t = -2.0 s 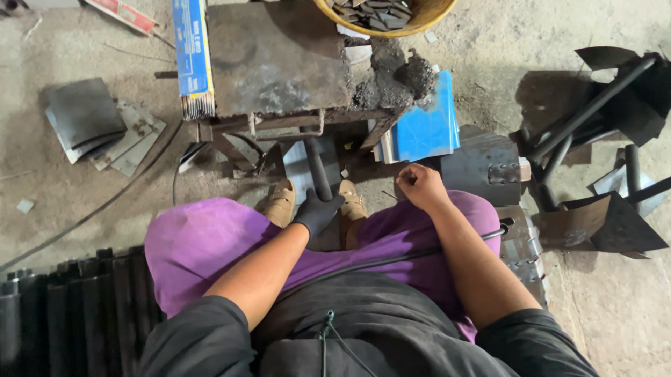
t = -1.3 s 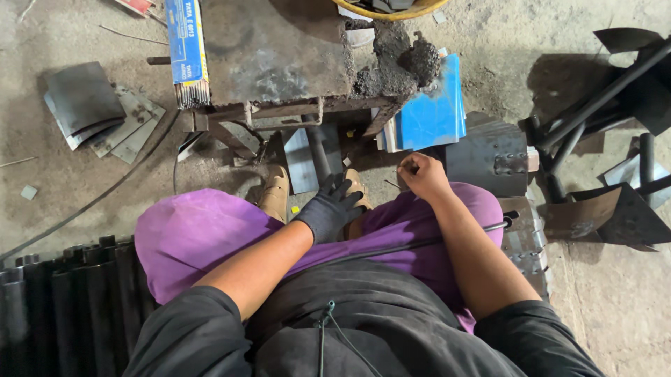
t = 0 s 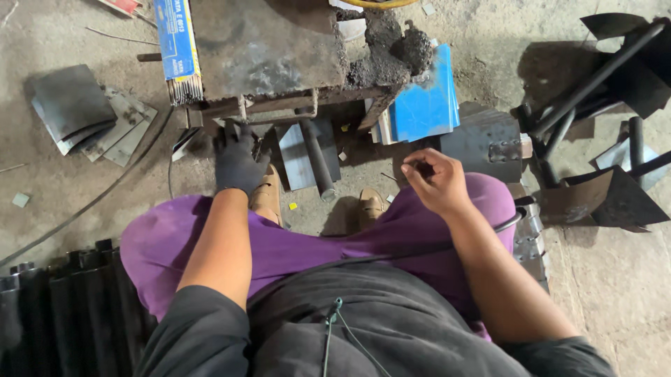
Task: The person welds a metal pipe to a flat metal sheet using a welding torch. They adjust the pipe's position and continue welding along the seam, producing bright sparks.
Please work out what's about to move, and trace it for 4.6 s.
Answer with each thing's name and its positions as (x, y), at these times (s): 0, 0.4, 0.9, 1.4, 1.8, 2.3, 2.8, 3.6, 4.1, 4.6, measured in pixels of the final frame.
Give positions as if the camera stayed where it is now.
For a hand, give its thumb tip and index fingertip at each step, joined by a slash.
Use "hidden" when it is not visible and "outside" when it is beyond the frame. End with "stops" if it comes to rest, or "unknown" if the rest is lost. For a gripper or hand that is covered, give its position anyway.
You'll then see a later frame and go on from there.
metal pipe with attached steel sheet: (313, 155) (313, 155) (317, 163) (349, 161) (381, 188) (315, 78) (311, 68) (312, 46) stops
left hand: (268, 152)/(246, 118) (298, 186)/(322, 162) (314, 158)/(315, 156) (357, 100)/(339, 82) outside outside (333, 38)/outside (230, 46)/(221, 43) (233, 57)/(226, 47) (267, 85)/(263, 73)
right hand: (406, 168)/(409, 164) (403, 165)/(406, 161) (415, 156)/(421, 145) (467, 141)/(476, 135) (491, 148)/(500, 143) (480, 159)/(489, 153) (474, 151)/(483, 143) (428, 28)/(427, 21) outside outside

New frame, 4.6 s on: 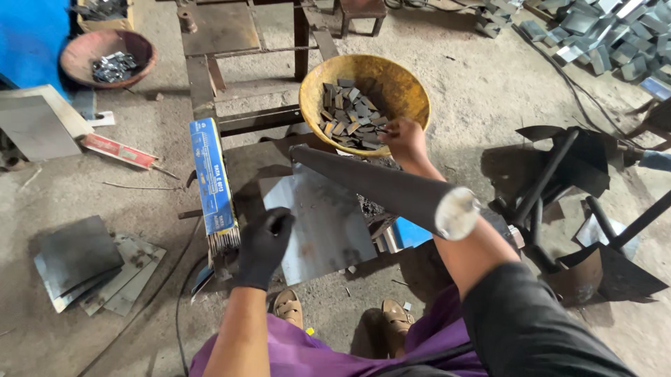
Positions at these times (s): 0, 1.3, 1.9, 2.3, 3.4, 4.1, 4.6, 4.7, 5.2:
small metal piece: (385, 131) (347, 253) (318, 226) hidden hidden hidden hidden hidden hidden
black electrode holder with cable: hidden (525, 269) (414, 165) (355, 186) (341, 181) (338, 179) (323, 178) (326, 184) (319, 184)
left hand: (292, 220)/(288, 211) (351, 262)/(354, 260) (321, 234)/(313, 233) (305, 180)/(298, 178) (306, 183)/(299, 179) (320, 182)/(314, 177) (315, 184)/(308, 178) (313, 182)/(306, 176) (309, 184)/(302, 178)
right hand: (381, 137)/(387, 131) (537, 269)/(532, 258) (447, 159)/(419, 160) (374, 166)/(358, 179) (354, 167)/(342, 182) (348, 175)/(324, 187) (336, 174)/(315, 188) (336, 171)/(316, 183) (333, 167)/(320, 187)

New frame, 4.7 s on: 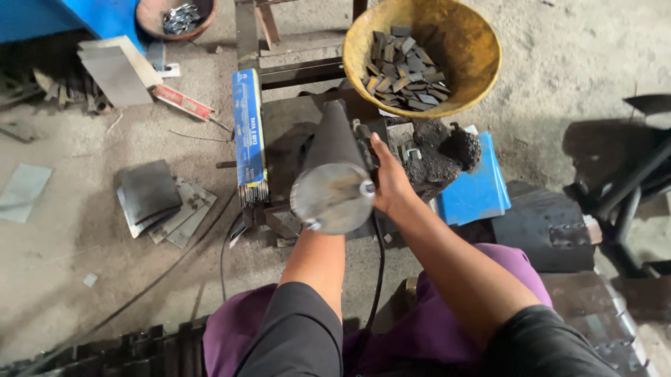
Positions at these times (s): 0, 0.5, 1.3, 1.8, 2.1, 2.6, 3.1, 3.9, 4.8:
black electrode holder with cable: (366, 149) (360, 148) (361, 151) (362, 154) (359, 156) (362, 152) (359, 160) (360, 160) (470, 138)
left hand: (354, 144)/(348, 137) (350, 146)/(344, 139) (349, 147)/(343, 140) (347, 147)/(341, 139) (347, 148)/(341, 139) (345, 147)/(339, 138) (345, 146)/(339, 137) (344, 145)/(337, 135) (283, 258)/(284, 211)
right hand: (376, 136)/(354, 146) (373, 131)/(358, 152) (374, 134)/(357, 152) (366, 143)/(358, 146) (365, 141)/(355, 153) (363, 145)/(359, 144) (365, 144)/(356, 146) (369, 146)/(359, 150) (467, 170)/(457, 143)

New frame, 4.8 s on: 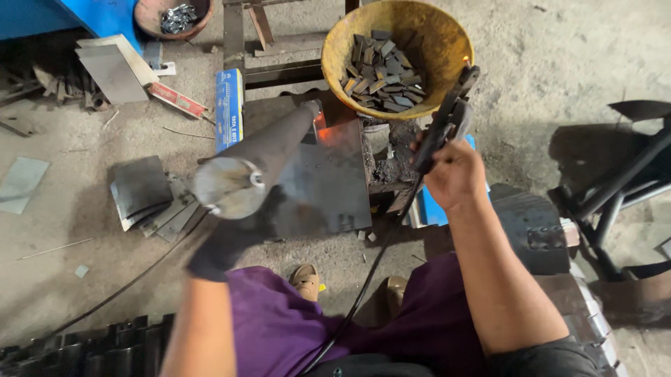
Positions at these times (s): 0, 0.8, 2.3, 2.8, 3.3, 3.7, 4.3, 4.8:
black electrode holder with cable: (445, 120) (433, 144) (447, 164) (400, 178) (378, 213) (380, 210) (372, 219) (400, 205)
welding rod: hidden hidden outside (277, 240) (293, 253) (300, 251) (292, 185) (304, 174)
left hand: (271, 234)/(275, 193) (237, 194)/(228, 200) (14, 372)/(32, 367) (263, 269)/(260, 257) (291, 259)/(290, 251) (299, 260)/(297, 251) (237, 204)/(232, 197) (258, 189)/(226, 154)
right hand: (441, 150)/(434, 127) (420, 171)/(442, 149) (431, 173)/(437, 171) (388, 196)/(399, 181) (366, 230)/(378, 204) (370, 228)/(381, 203) (363, 233)/(365, 211) (382, 212)/(395, 194)

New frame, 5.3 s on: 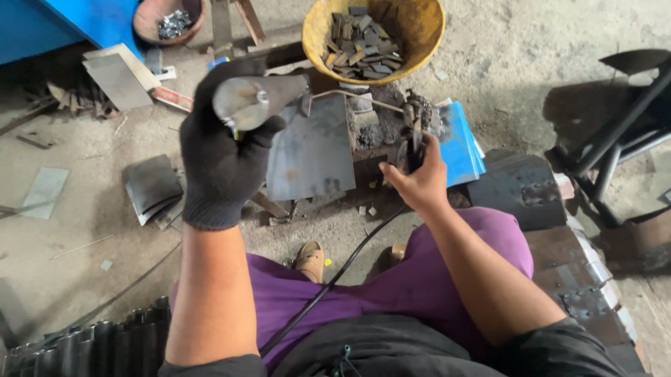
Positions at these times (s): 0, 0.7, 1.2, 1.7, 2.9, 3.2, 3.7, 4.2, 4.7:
metal pipe with attached steel sheet: (288, 105) (266, 121) stops
black electrode holder with cable: (413, 138) (473, 140) (452, 138) (400, 159) (410, 157) (394, 164) (396, 161) (415, 150) (412, 186)
welding rod: (341, 93) (427, 61) (404, 73) (353, 100) (366, 95) (348, 105) (356, 102) (370, 81) (371, 110)
left hand: (291, 115)/(249, 69) (312, 133)/(302, 130) (311, 117)/(301, 100) (304, 119)/(294, 115) (299, 115)/(292, 113) (299, 115)/(291, 112) (301, 119)/(292, 115) (304, 119)/(294, 112) (309, 113)/(298, 106)
right hand: (384, 165)/(416, 136) (463, 133)/(470, 136) (429, 144)/(448, 137) (376, 178)/(406, 148) (382, 176)/(406, 155) (370, 181)/(395, 157) (373, 179)/(397, 157) (385, 165)/(406, 151) (410, 171)/(406, 176)

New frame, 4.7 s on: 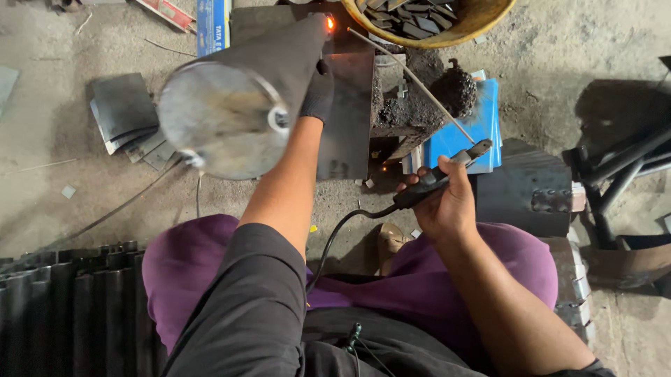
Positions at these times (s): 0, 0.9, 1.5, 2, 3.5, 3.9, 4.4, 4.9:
black electrode holder with cable: (442, 176) (423, 181) (425, 176) (428, 171) (431, 166) (429, 167) (430, 168) (431, 161)
welding rod: (414, 78) (443, 141) (443, 132) (402, 82) (402, 77) (397, 78) (400, 81) (395, 78)
left hand: (322, 61)/(310, 49) (328, 64)/(322, 52) (317, 62)/(317, 47) (336, 69)/(335, 52) (323, 69)/(311, 52) (325, 58)/(310, 44) (328, 57)/(311, 43) (329, 61)/(314, 52)
right hand: (446, 160)/(437, 163) (428, 163)/(422, 168) (427, 160)/(422, 164) (429, 155)/(423, 160) (403, 172)/(426, 155) (404, 170)/(423, 155) (408, 169)/(424, 155) (401, 178)/(434, 159)

